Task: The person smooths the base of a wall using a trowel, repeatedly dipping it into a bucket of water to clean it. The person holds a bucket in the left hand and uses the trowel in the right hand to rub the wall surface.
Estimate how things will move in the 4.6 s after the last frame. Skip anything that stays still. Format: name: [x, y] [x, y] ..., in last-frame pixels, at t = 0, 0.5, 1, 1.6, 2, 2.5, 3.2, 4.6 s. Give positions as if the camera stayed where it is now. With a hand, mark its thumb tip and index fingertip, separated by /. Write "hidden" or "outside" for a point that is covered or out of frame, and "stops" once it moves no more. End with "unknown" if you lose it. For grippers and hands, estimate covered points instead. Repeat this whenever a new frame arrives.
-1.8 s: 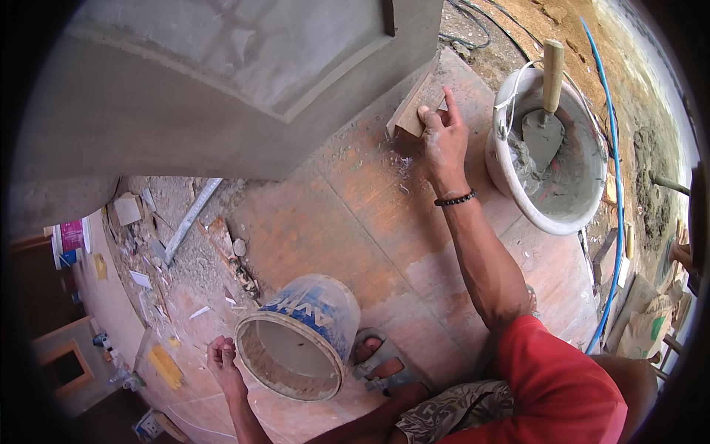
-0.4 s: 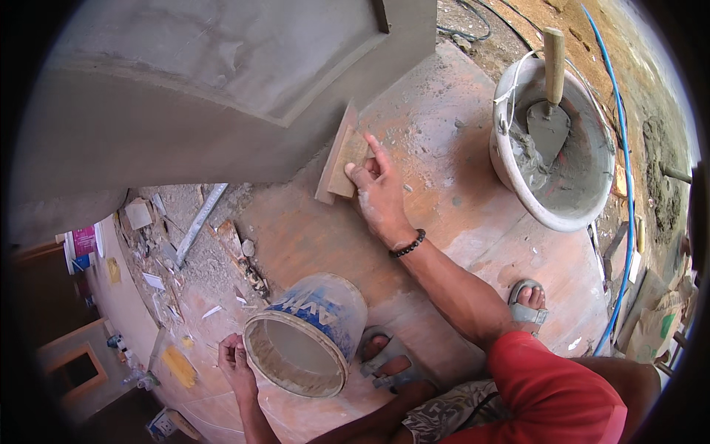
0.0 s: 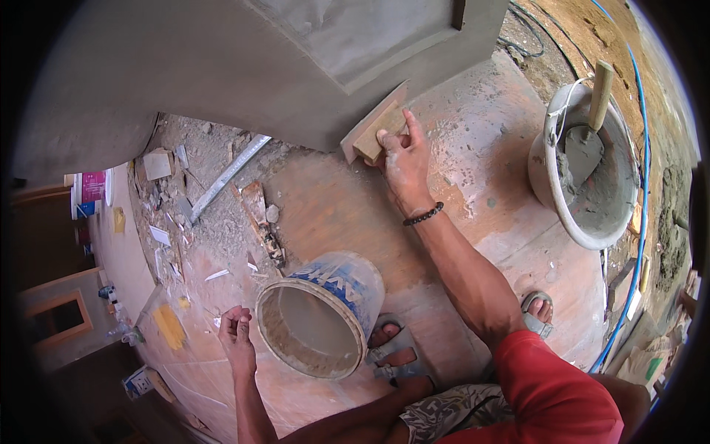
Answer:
flat trowel with wooden block handle: [376, 125] [391, 151] [321, 96] [350, 115] [360, 55] [429, 253] [635, 224] [568, 181]
left hand: [242, 315]/[241, 310] [243, 316]/[243, 309] [243, 307]/[242, 300] [246, 307]/[243, 298] [252, 292]/[249, 283] [222, 264]/[228, 261] [363, 436]/[362, 408] [452, 421]/[470, 366]
right hand: [383, 137]/[403, 114] [409, 154]/[391, 150] [348, 103]/[328, 102] [368, 120]/[352, 123] [471, 98]/[319, 73] [453, 244]/[403, 210] [655, 233]/[634, 182] [573, 174]/[571, 167]

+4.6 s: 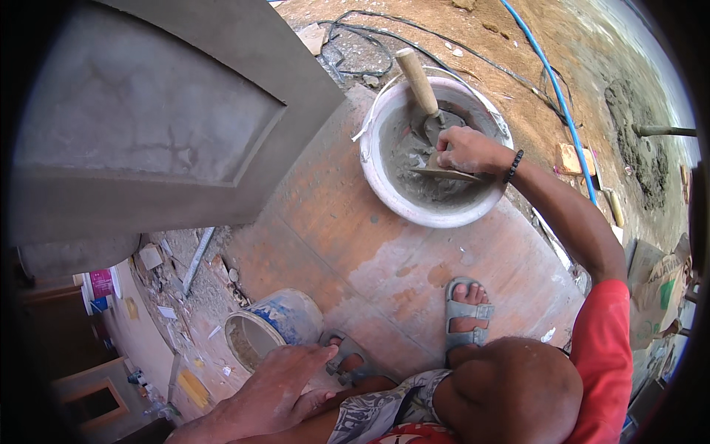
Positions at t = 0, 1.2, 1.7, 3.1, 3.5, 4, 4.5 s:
flat trowel with wooden block handle: [444, 169] [427, 177] [464, 169] [401, 217] [396, 236] [401, 249] [374, 238]
left hand: [329, 394]/[328, 348] [399, 192]/[371, 176] [372, 271]/[357, 224] [247, 329]/[255, 295] [96, 197]/[94, 147] unknown
right hand: [443, 161]/[445, 154] [432, 159]/[432, 166] [489, 161]/[459, 154] [426, 215]/[404, 210] [418, 232]/[394, 225] [424, 247]/[399, 241] [393, 236]/[373, 228]

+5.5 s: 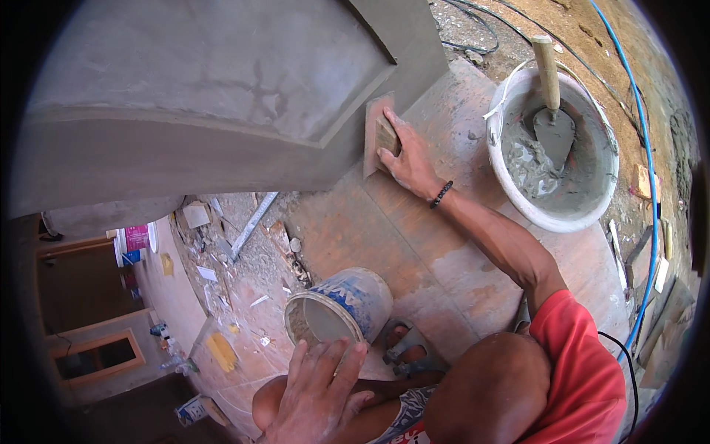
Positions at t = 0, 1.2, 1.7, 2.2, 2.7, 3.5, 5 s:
flat trowel with wooden block handle: [380, 135] [371, 160] [364, 162] [370, 163] [371, 156] [378, 125] [366, 184]
left hand: [358, 396]/[356, 347] [358, 394]/[360, 344] [360, 399]/[360, 351] [353, 404]/[347, 355] [350, 409]/[343, 360] [347, 417]/[340, 367] [359, 425]/[344, 377]
right hand: [384, 151]/[389, 108] [374, 167]/[382, 132] [367, 172]/[374, 138] [373, 167]/[381, 134] [375, 164]/[383, 131] [385, 126]/[397, 98] [373, 183]/[365, 161]

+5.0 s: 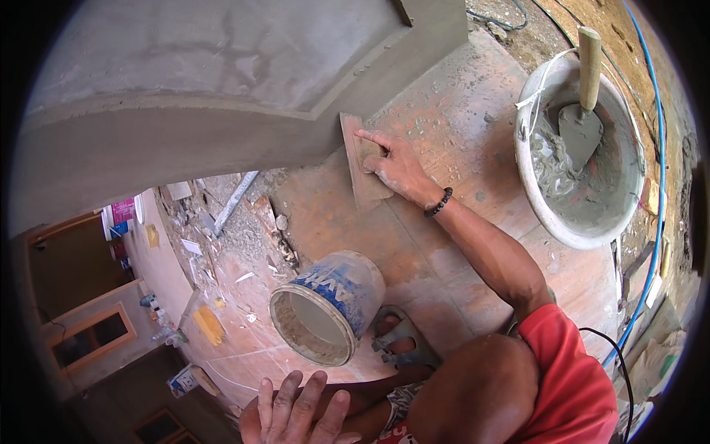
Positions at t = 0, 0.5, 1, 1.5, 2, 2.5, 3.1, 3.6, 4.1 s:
flat trowel with wooden block handle: [364, 161] [426, 110] [440, 185] [446, 200] [445, 202] [438, 162] [360, 137] [341, 159] [355, 149]
left hand: [351, 436]/[336, 392] [349, 438]/[338, 394] [365, 180]/[382, 122] [374, 110]/[384, 64] [370, 114]/[378, 81] [359, 249]/[368, 207] [300, 403]/[289, 372] [296, 400]/[283, 366] [301, 416]/[287, 382]
right hand: [373, 161]/[365, 134] [428, 105]/[417, 79] [446, 185]/[430, 150] [450, 202]/[435, 161] [450, 208]/[433, 167] [455, 164]/[431, 128] [366, 154]/[368, 113] [343, 169]/[352, 130] [356, 158]/[370, 120]

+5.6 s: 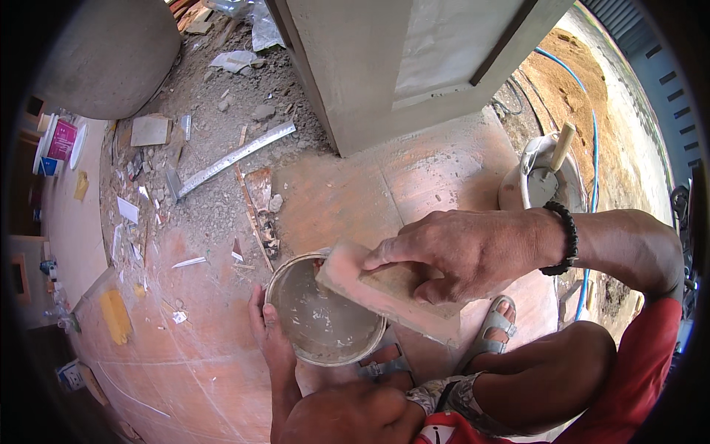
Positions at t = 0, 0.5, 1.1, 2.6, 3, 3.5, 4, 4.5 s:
flat trowel with wooden block handle: [388, 291] [407, 138] [404, 126] [388, 128] [376, 143] [394, 145] [334, 179] [365, 154]
white water bucket with blue label: [325, 310] [307, 311] [305, 313] [305, 313] [300, 313] [298, 314] [293, 316] [292, 314]
left hand: [269, 303]/[255, 286] [249, 313]/[239, 298] [244, 316]/[235, 299] [247, 317]/[235, 301] [244, 318]/[230, 303] [241, 319]/[230, 305] [235, 320]/[226, 308] [236, 317]/[227, 307]
right hand: [420, 292]/[367, 261] [414, 144]/[428, 124] [406, 130]/[419, 115] [388, 134]/[397, 117] [382, 152]/[393, 134] [400, 152]/[412, 137] [341, 184]/[355, 160] [368, 162]/[375, 141]

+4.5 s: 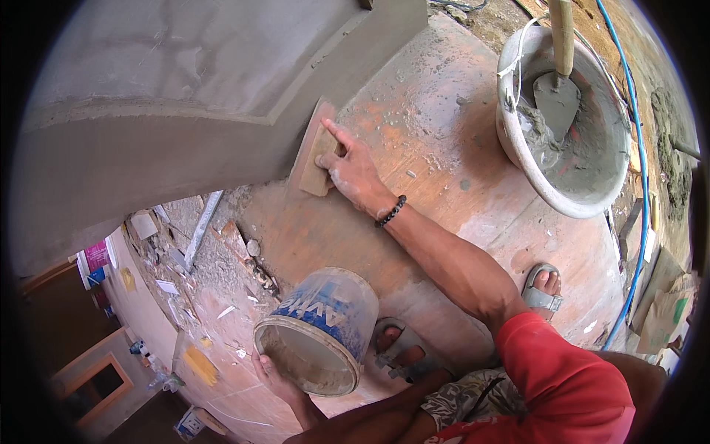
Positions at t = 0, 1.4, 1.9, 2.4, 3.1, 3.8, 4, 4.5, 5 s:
flat trowel with wooden block handle: [315, 150] [399, 81] [392, 61] [343, 107] [358, 89] [385, 72] [372, 81] [374, 69] [320, 119]
right hand: [320, 160]/[323, 125] [431, 85]/[414, 35] [409, 46]/[386, 10] [365, 97]/[342, 62] [380, 80]/[358, 44] [409, 66]/[390, 28] [403, 76]/[380, 36] [400, 59]/[378, 26] [351, 123]/[325, 90]

